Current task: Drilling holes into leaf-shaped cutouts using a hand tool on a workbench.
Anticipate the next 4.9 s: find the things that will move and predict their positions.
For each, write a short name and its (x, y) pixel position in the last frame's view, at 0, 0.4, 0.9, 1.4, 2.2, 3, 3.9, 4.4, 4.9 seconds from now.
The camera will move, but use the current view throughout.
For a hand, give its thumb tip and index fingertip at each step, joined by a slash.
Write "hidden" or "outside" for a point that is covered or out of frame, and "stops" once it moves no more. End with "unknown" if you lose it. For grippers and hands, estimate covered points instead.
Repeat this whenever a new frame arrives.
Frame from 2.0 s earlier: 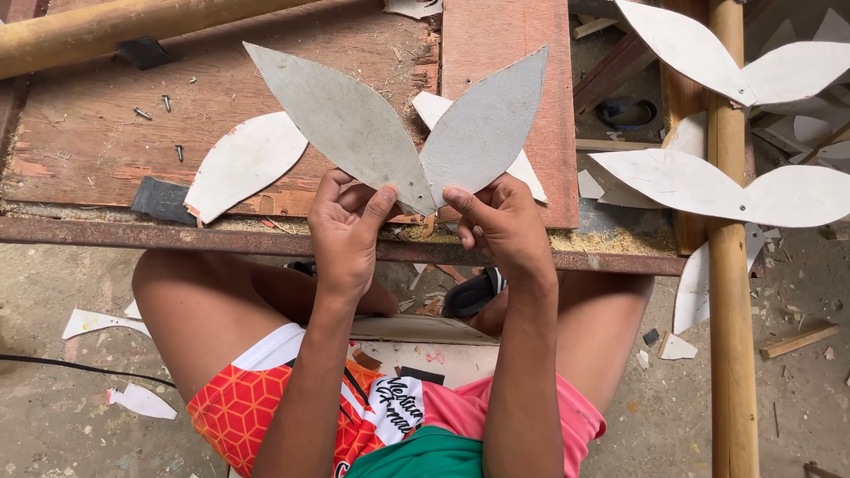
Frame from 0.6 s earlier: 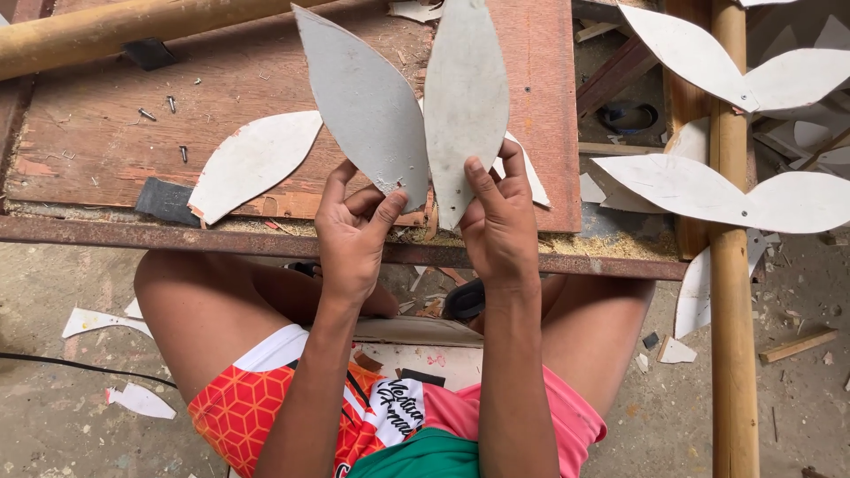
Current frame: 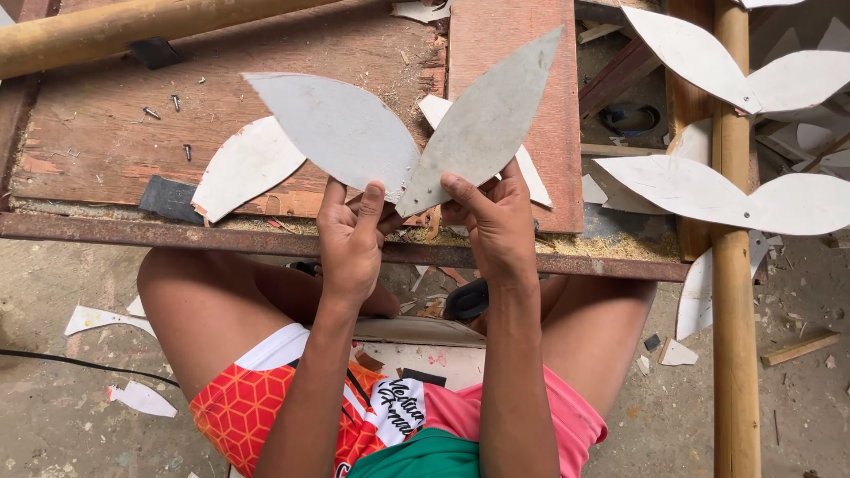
greenish-white leaf cutout: (486, 122) (474, 107) (560, 136) (509, 146) (489, 152) stops
bluish-white leaf cutout: (339, 130) (342, 130) (352, 137) (354, 144) (346, 142) (350, 128) (352, 125) (350, 126) (339, 131)
left hand: (376, 181)/(356, 150) (379, 183)/(364, 152) (380, 187)/(371, 170) (399, 198)/(381, 169) (411, 208)/(378, 168) (385, 192)/(373, 159) (418, 215)/(386, 161) (419, 216)/(381, 159) (413, 212)/(377, 159)
right hand: (446, 175)/(470, 155) (456, 169)/(468, 155) (622, 187)/(485, 117) (473, 153)/(483, 157) (451, 163)/(455, 167) (450, 162)/(453, 155) stops

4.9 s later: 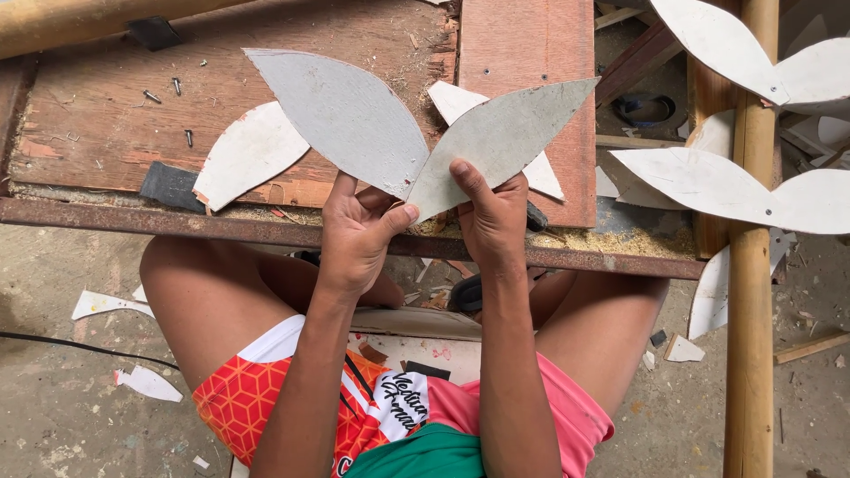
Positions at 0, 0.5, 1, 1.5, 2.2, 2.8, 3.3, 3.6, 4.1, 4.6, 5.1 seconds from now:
greenish-white leaf cutout: (501, 141) (499, 140) (499, 141) (522, 145) (561, 130) (582, 133) (543, 136) (544, 136) (527, 144) (515, 151) (514, 147)
bluish-white leaf cutout: (345, 118) (349, 118) (352, 117) (353, 135) (353, 136) (353, 136) (362, 124) (383, 105) (375, 103) (379, 108) (379, 100)
left hand: (422, 205)/(384, 148) (415, 207)/(388, 159) (415, 206)/(391, 161) (391, 168)/(387, 199) (453, 187)/(462, 205) (413, 230)/(409, 249) (378, 144)/(317, 134) (388, 118)/(369, 107) (372, 125)/(361, 104) (386, 129)/(360, 99) (437, 194)/(427, 177)
right hand: (457, 156)/(468, 141) (455, 159)/(465, 146) (461, 153)/(467, 144) (494, 149)/(501, 148) (503, 157)/(509, 150) (557, 142)/(548, 146) (529, 147)/(508, 155) (534, 142)/(510, 153) (486, 162)/(484, 157) (475, 178)/(480, 159) (471, 175)/(478, 164)

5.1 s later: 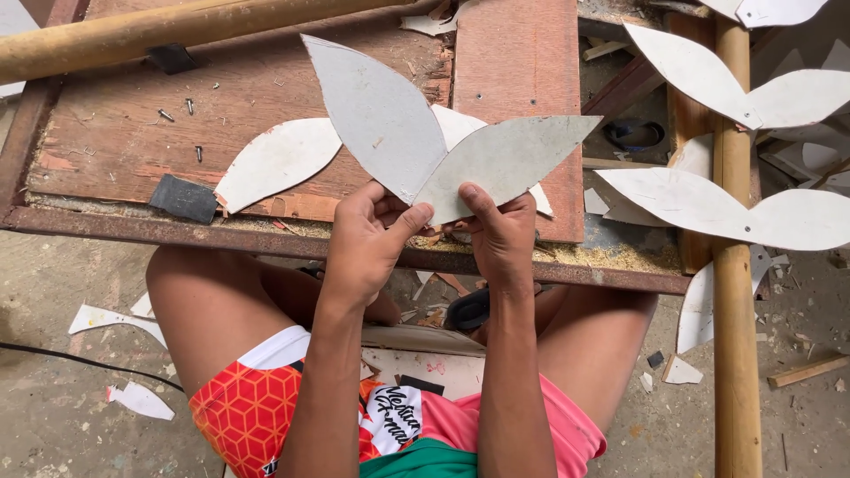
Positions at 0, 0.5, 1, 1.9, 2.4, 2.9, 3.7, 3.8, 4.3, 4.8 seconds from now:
greenish-white leaf cutout: (502, 162) (424, 111) (425, 117) (434, 112) (434, 108) (435, 105) (438, 111) (436, 110) (435, 125) (414, 122)
bluish-white leaf cutout: (376, 117) (287, 125) (295, 118) (295, 120) (293, 122) (289, 125) (298, 120) (297, 122) (301, 111) (285, 113)
left hand: (430, 205)/(421, 189) (378, 181)/(369, 171) (383, 179)/(370, 169) (392, 184)/(377, 182) (395, 184)/(379, 188) (392, 185)/(362, 159) (391, 182)/(361, 156) (392, 182)/(361, 158) (386, 182)/(355, 159) (377, 173)/(344, 152)
right hand: (462, 187)/(469, 178) (463, 187)/(455, 158) stops

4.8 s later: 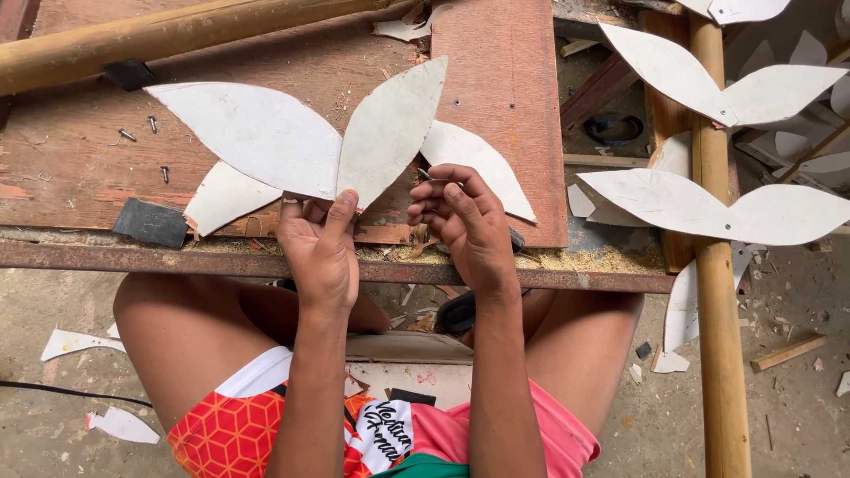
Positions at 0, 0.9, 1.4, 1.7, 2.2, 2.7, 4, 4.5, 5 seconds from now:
greenish-white leaf cutout: (390, 134) (371, 119) (237, 95) (221, 108) (178, 108) (191, 117) (495, 198) stops
bluish-white leaf cutout: (251, 134) (224, 140) (58, 163) (42, 172) (16, 191) (36, 190) (418, 151) (418, 161) (418, 154)
white leaf cutout with flat base: (475, 165) (463, 160) (468, 134) (468, 134) (485, 141) (470, 145) (313, 158) stops
black-handled screwdriver: (513, 238) (492, 191) (548, 161) (491, 157) (356, 119) (560, 154) (530, 192) (525, 190) (540, 183)
small metal screw: hidden hidden (356, 148) (356, 148) hidden hidden (499, 210) (498, 205) (508, 191)
left hand: (354, 189)/(319, 168) (342, 197)/(308, 186) (216, 203)/(157, 186) (202, 205)/(156, 196) (169, 213)/(133, 229) (180, 210)/(150, 225) (439, 228)/(422, 218) (439, 231)/(395, 202) (453, 247)/(447, 207)
right hand: (451, 189)/(433, 172) (511, 206)/(502, 203) (544, 187)/(525, 182) (488, 182)/(466, 176) (352, 145)/(365, 148) (548, 151)/(539, 158) (504, 219)/(501, 207) (500, 207)/(497, 196) (515, 192)/(511, 187)

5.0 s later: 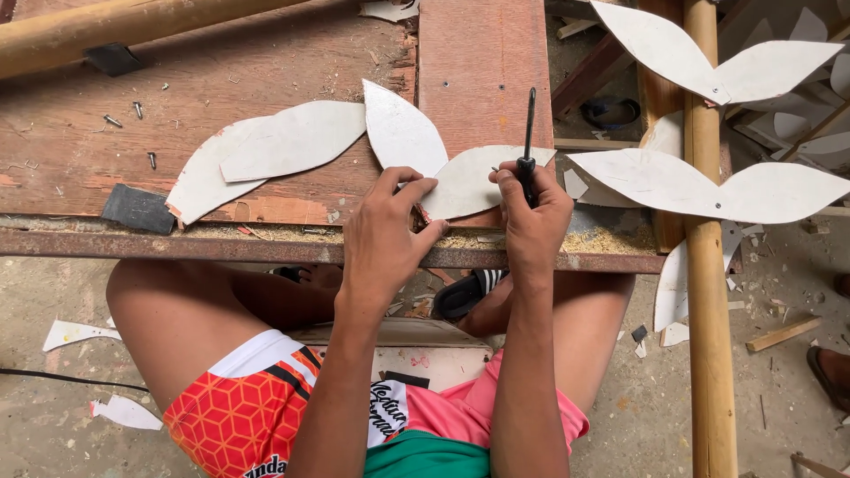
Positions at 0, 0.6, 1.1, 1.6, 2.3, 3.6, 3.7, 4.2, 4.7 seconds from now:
black-handled screwdriver: (526, 162) (523, 161) (525, 161) (530, 159) (524, 158) (524, 163) (525, 162) (468, 177) (463, 182)
small metal screw: (494, 170) (496, 168) (498, 168) (502, 167) hidden hidden hidden (446, 201) (440, 207)
left hand: (440, 228)/(434, 187) (442, 234)/(438, 185) (436, 232)/(444, 193) (424, 226)/(428, 185) (428, 212)/(431, 185) stops
right hand: (502, 171)/(498, 167) (505, 168)/(502, 166) (508, 167)/(505, 166) (510, 166)/(507, 165) (509, 166)/(504, 169) (507, 172)/(502, 173) (507, 171)/(503, 171) (452, 191)/(450, 193) (447, 198)/(447, 198)

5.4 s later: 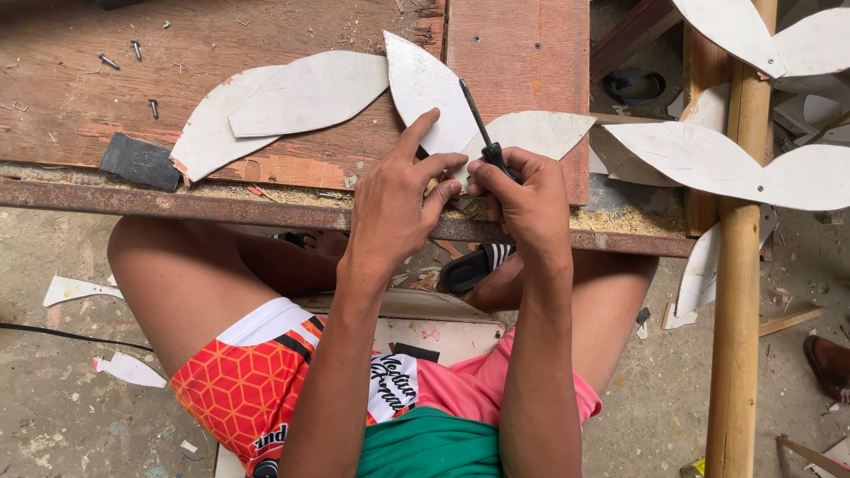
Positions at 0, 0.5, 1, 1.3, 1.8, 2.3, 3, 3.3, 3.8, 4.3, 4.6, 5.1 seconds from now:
greenish-white leaf cutout: (525, 139) (524, 137) (512, 126) (512, 126) (507, 132) (507, 132) (509, 125) (507, 119) (504, 113) stops
bluish-white leaf cutout: (429, 96) (422, 99) (403, 106) (403, 106) (403, 106) (404, 105) (411, 105) (404, 101) stops
black-handled screwdriver: (491, 150) (493, 153) (486, 159) (487, 160) (543, 186) (526, 182) (509, 170) (490, 168) (535, 162) (513, 151) (515, 173) (518, 174)
left hand: (458, 180)/(465, 162) (457, 182)/(468, 166) (459, 192)/(469, 179) (460, 189)/(470, 183) (468, 182)/(469, 185) (467, 182)/(470, 185) (472, 181)/(474, 184) (466, 178)/(468, 181) (472, 174)/(470, 169) (480, 170)/(475, 170) (473, 172)/(474, 163) (477, 171)/(472, 173)
right hand: (473, 167)/(471, 170) (473, 172)/(475, 174) (465, 178)/(473, 184) (469, 181)/(477, 181) (578, 210)/(554, 182) (565, 206)/(533, 184) (543, 148)/(545, 163) (478, 251)/(553, 180) (519, 154)/(505, 169) (551, 131)/(544, 137) (586, 180)/(562, 185) (510, 191)/(532, 176)

